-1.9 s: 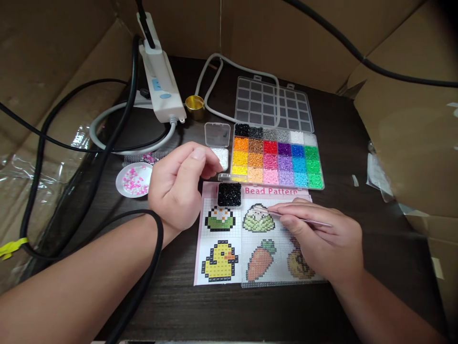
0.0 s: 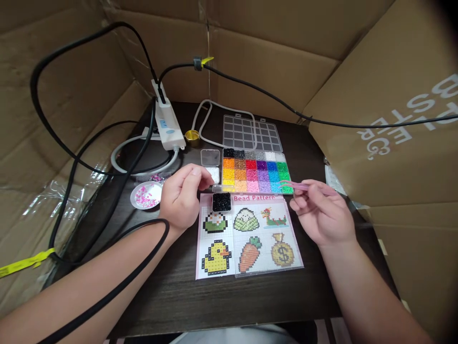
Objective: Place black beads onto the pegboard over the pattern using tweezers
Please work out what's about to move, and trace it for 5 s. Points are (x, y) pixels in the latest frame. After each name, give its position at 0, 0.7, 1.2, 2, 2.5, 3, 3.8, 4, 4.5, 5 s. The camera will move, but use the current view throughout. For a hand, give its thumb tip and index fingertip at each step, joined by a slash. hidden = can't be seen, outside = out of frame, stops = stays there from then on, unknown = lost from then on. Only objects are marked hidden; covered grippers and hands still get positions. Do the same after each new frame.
pink tweezers: (301, 186) (288, 208) (285, 207) (284, 207) (285, 206) (286, 205) (285, 206) stops
right hand: (309, 187)/(304, 185) (278, 211)/(274, 210) (275, 210)/(270, 211) (275, 210)/(268, 209) (274, 209)/(267, 209) (276, 208)/(269, 208) (274, 208)/(268, 209) (274, 208)/(268, 210) (273, 209)/(267, 209) (273, 212)/(267, 209)

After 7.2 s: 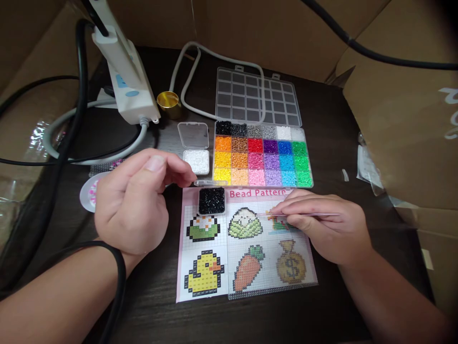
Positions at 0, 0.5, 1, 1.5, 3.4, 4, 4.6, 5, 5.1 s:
pink tweezers: (302, 214) (302, 214) (303, 215) (303, 215) (306, 200) (307, 198) (323, 195) (373, 188) (330, 196)
right hand: (286, 216)/(277, 218) (286, 215)/(277, 218) (285, 216)/(277, 217) (285, 217)/(276, 216) (298, 202)/(293, 197) (297, 200)/(294, 196) (315, 193)/(306, 189) (341, 188)/(337, 172) (304, 195)/(303, 182)

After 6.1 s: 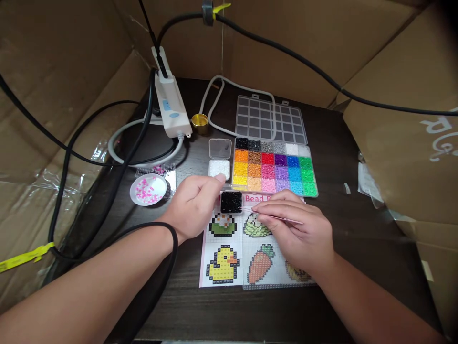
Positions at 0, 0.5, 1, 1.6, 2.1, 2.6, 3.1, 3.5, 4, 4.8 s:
pink tweezers: (272, 214) (271, 214) (281, 209) (292, 211) (291, 211) (288, 213) (287, 214) (288, 211) (272, 211) (268, 210)
right hand: (259, 216)/(254, 214) (259, 214)/(253, 214) (271, 211)/(265, 209) (280, 213)/(275, 213) (278, 214)/(273, 213) (275, 215)/(269, 215) (274, 216)/(268, 216) (276, 214)/(271, 215) (261, 212)/(255, 210) (259, 213)/(253, 211)

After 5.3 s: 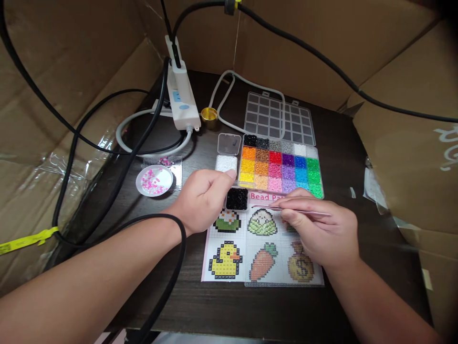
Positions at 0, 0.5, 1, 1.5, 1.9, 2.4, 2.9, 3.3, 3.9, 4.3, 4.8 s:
pink tweezers: (296, 210) (300, 213) (298, 213) (298, 215) (299, 215) (298, 216) (298, 216) (297, 216) (297, 215) (302, 210) (311, 199)
right hand: (281, 212)/(277, 210) (286, 213)/(281, 213) (283, 215)/(277, 213) (283, 217)/(277, 215) (284, 219)/(279, 216) (283, 220)/(278, 217) (282, 220)/(278, 217) (282, 219)/(277, 217) (282, 217)/(277, 214) (290, 213)/(286, 210) (299, 200)/(297, 197)

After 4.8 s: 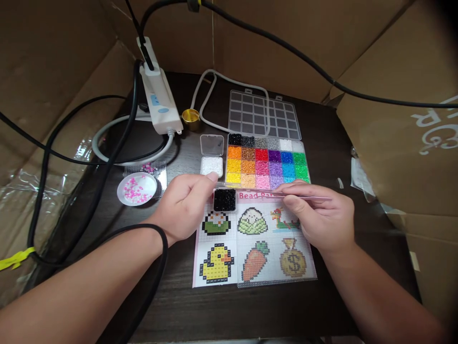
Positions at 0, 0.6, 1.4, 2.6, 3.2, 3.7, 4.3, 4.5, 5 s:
pink tweezers: (295, 196) (288, 194) (265, 206) (265, 202) (285, 210) (279, 216) stops
left hand: (215, 174)/(197, 204) (214, 175)/(197, 204) (211, 172)/(193, 200) (221, 176)/(215, 183) stops
right hand: (284, 197)/(281, 195) (279, 197)/(277, 189) (253, 208)/(244, 204) (254, 204)/(246, 200) (271, 212)/(265, 213) (264, 218)/(255, 220) (262, 217)/(252, 219) (262, 218)/(253, 220) (265, 218)/(257, 220)

